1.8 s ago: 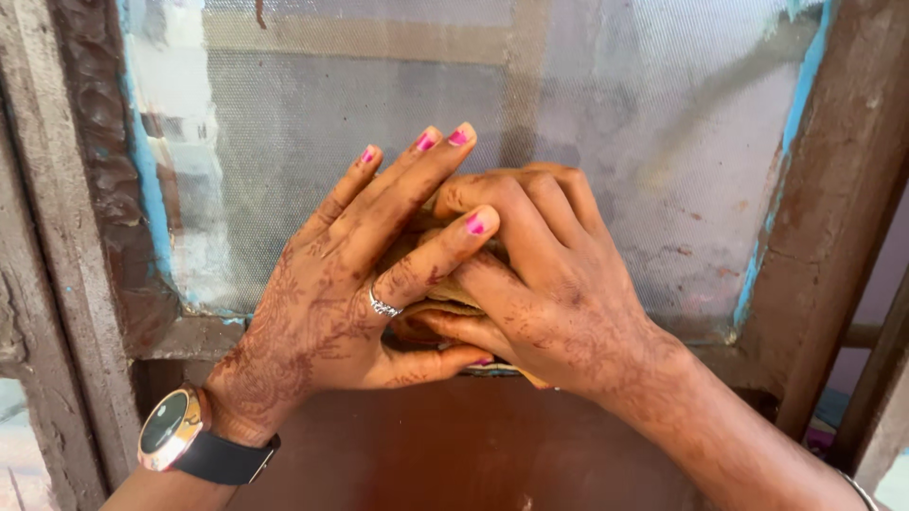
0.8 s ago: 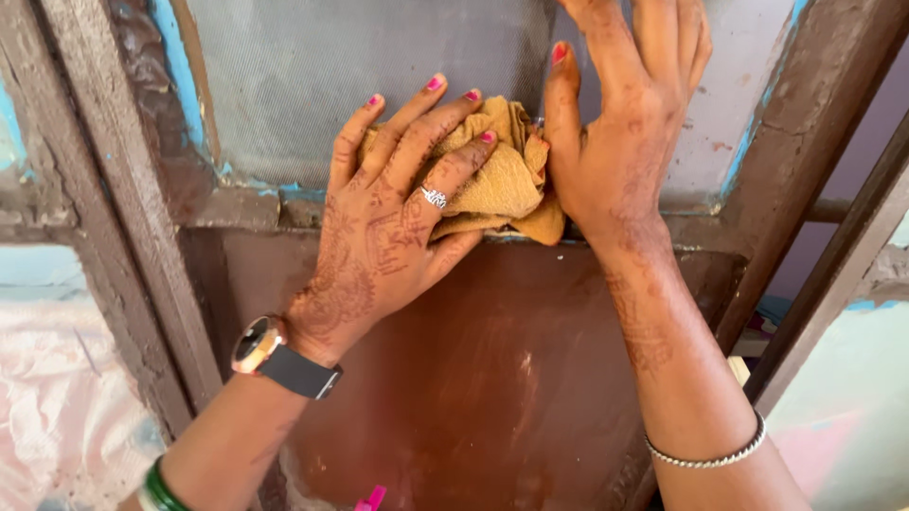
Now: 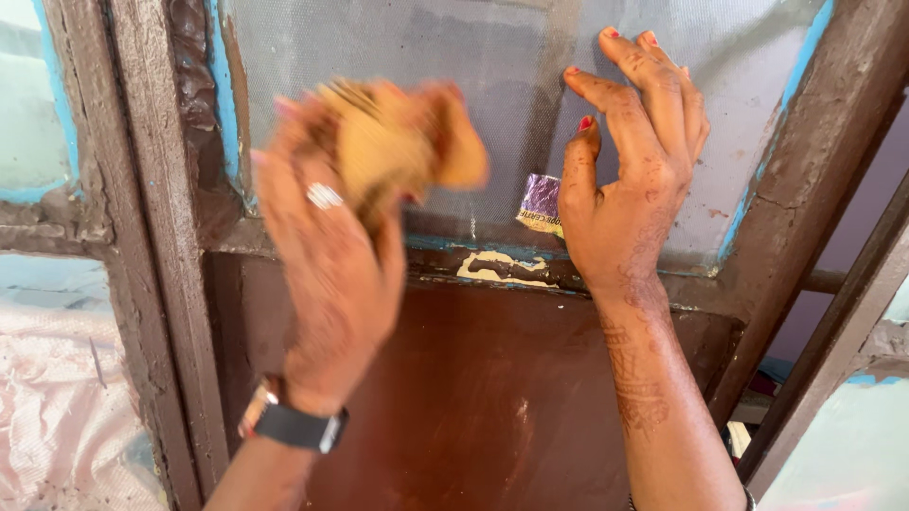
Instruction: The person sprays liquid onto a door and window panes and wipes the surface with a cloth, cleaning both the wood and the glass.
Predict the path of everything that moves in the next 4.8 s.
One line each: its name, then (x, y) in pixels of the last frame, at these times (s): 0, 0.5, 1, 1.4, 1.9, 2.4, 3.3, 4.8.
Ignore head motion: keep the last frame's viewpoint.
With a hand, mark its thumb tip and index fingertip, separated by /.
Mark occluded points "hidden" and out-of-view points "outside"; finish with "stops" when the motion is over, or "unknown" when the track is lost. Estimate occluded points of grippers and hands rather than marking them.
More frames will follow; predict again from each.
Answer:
mustard-yellow cleaning cloth: (391, 142) (424, 197) (427, 201) (444, 339) (450, 366) (456, 68) (425, 42) (405, 77)
left hand: (403, 205)/(336, 134) (403, 241)/(390, 163) (394, 245)/(388, 177) (429, 378)/(442, 314) (416, 389)/(448, 334) (424, 120)/(399, 55) (456, 99)/(390, 9) (406, 149)/(359, 60)
right hand: (595, 134)/(572, 89) (596, 135)/(573, 89) (600, 136)/(577, 105) (607, 143)/(581, 118) (605, 135)/(594, 111) (611, 146)/(576, 105) (606, 136)/(572, 109) (603, 134)/(572, 112)

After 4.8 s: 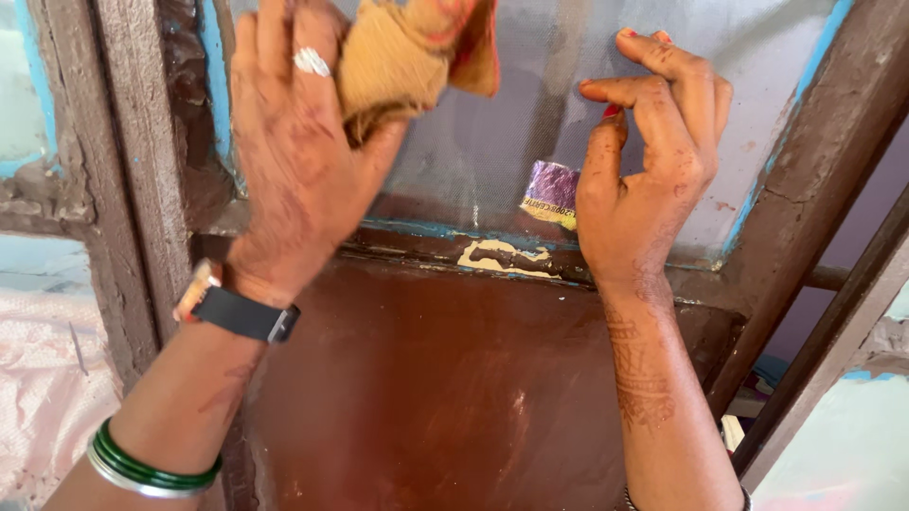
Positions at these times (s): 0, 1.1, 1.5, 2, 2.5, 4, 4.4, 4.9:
mustard-yellow cleaning cloth: (412, 57) (468, 209) (376, 62) outside (440, 120) (459, 136) (476, 97) (459, 104)
left hand: (410, 134)/(365, 36) (429, 224)/(443, 171) (377, 137)/(334, 46) (388, 85)/outside (434, 172)/(426, 94) (478, 172)/(525, 109) (492, 145)/(539, 67) (493, 160)/(513, 62)

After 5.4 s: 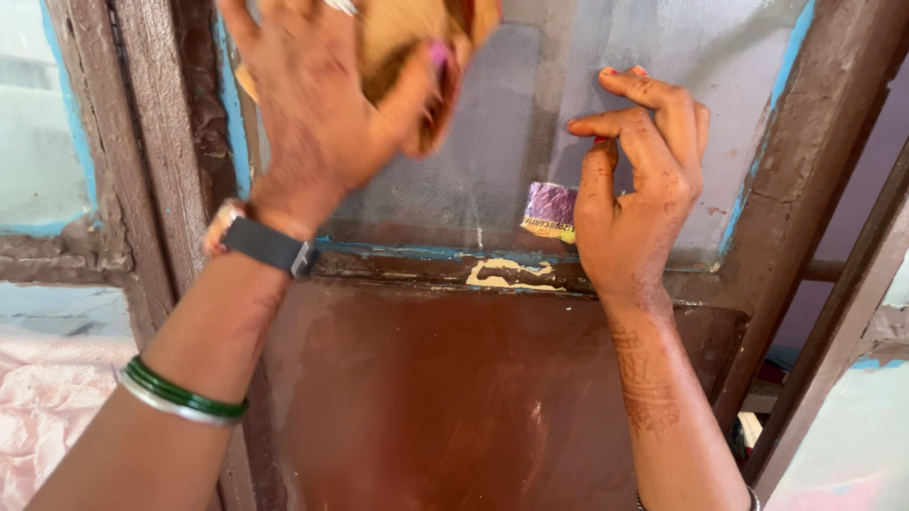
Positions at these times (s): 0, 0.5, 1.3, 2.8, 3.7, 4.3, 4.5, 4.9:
mustard-yellow cleaning cloth: (398, 50) (442, 40) (526, 186) (532, 129) (557, 137) (617, 72) (523, 156) (596, 152)
left hand: (439, 83)/outside (491, 77)/outside (592, 208)/(614, 83) (441, 161)/(395, 31) stops
right hand: (609, 149)/(577, 137) (612, 146)/(578, 129) (606, 134)/(612, 87) (479, 187)/(530, 82) (511, 176)/(558, 70) (538, 117)/outside (469, 194)/(512, 84) (541, 190)/(577, 80)

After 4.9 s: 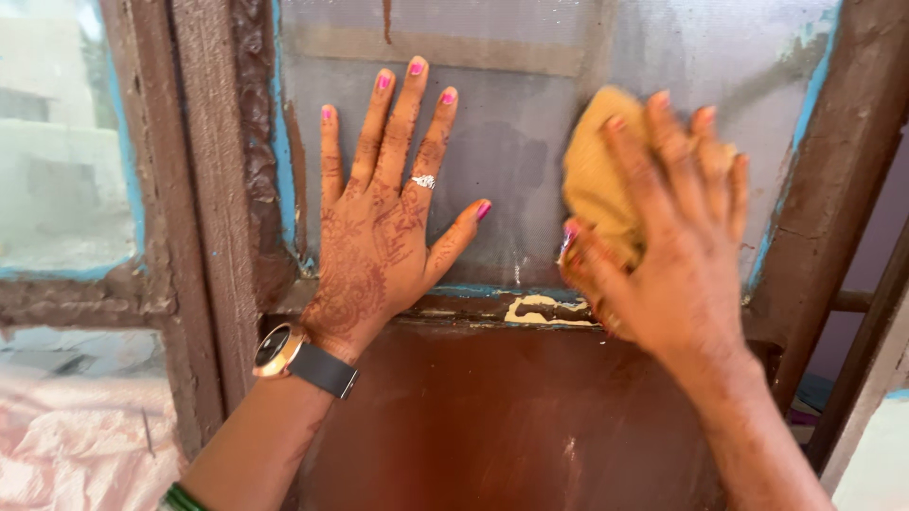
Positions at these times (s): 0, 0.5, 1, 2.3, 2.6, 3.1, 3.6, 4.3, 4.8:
mustard-yellow cleaning cloth: (632, 196) (588, 244) (559, 177) (615, 213) (579, 182) (639, 168) (604, 234) (565, 225) (707, 160)
left hand: (483, 201)/(446, 90) (476, 197)/(445, 92) (458, 185)/(447, 89) stops
right hand: (577, 231)/(613, 130) (543, 275)/(592, 182) (496, 225)/(550, 111) (567, 251)/(595, 143) (531, 209)/(566, 100) (584, 199)/(629, 90) (556, 263)/(580, 159) (534, 264)/(522, 172) (649, 167)/(702, 72)

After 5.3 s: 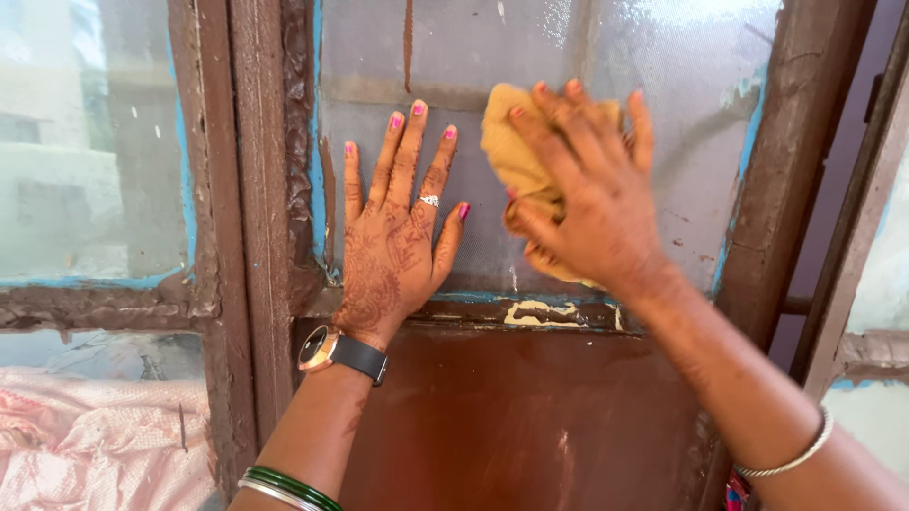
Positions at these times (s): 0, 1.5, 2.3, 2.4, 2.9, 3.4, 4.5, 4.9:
mustard-yellow cleaning cloth: (547, 173) (638, 159) (614, 188) (560, 232) (661, 165) (611, 220) (653, 182) (583, 235)
right hand: (516, 196)/(525, 108) (591, 189)/(603, 110) (587, 203)/(611, 122) (548, 257)/(549, 178) (624, 171)/(651, 99) (578, 260)/(568, 186) (609, 208)/(613, 133) (570, 260)/(562, 181)

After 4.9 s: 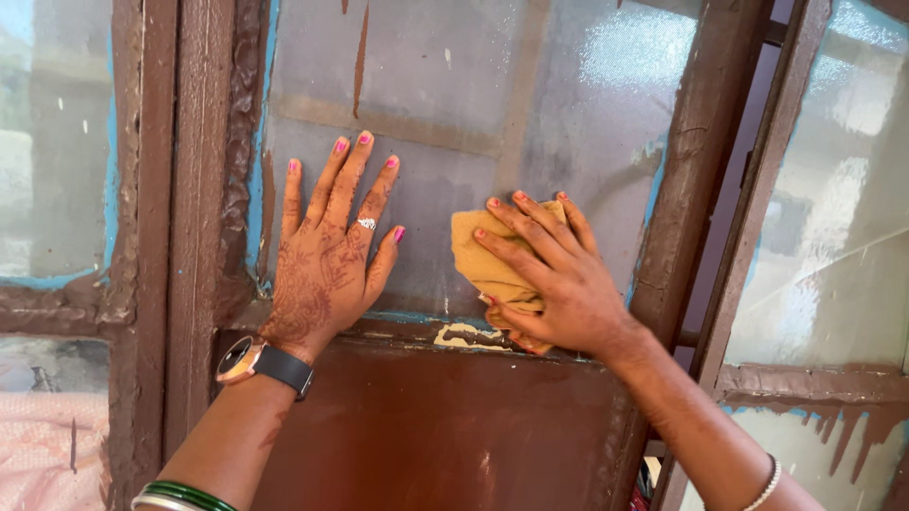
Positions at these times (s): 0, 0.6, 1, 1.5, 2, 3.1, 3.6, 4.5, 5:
mustard-yellow cleaning cloth: (508, 267) (528, 277) (579, 189) (560, 200) (461, 195) (514, 94) (481, 126) (491, 122) (585, 152)
right hand: (496, 290)/(492, 217) (517, 305)/(514, 234) (547, 197)/(575, 127) (527, 226)/(531, 153) (454, 230)/(441, 149) (486, 105)/(505, 22) (446, 147)/(461, 62) (466, 134)/(499, 52) (548, 162)/(572, 91)

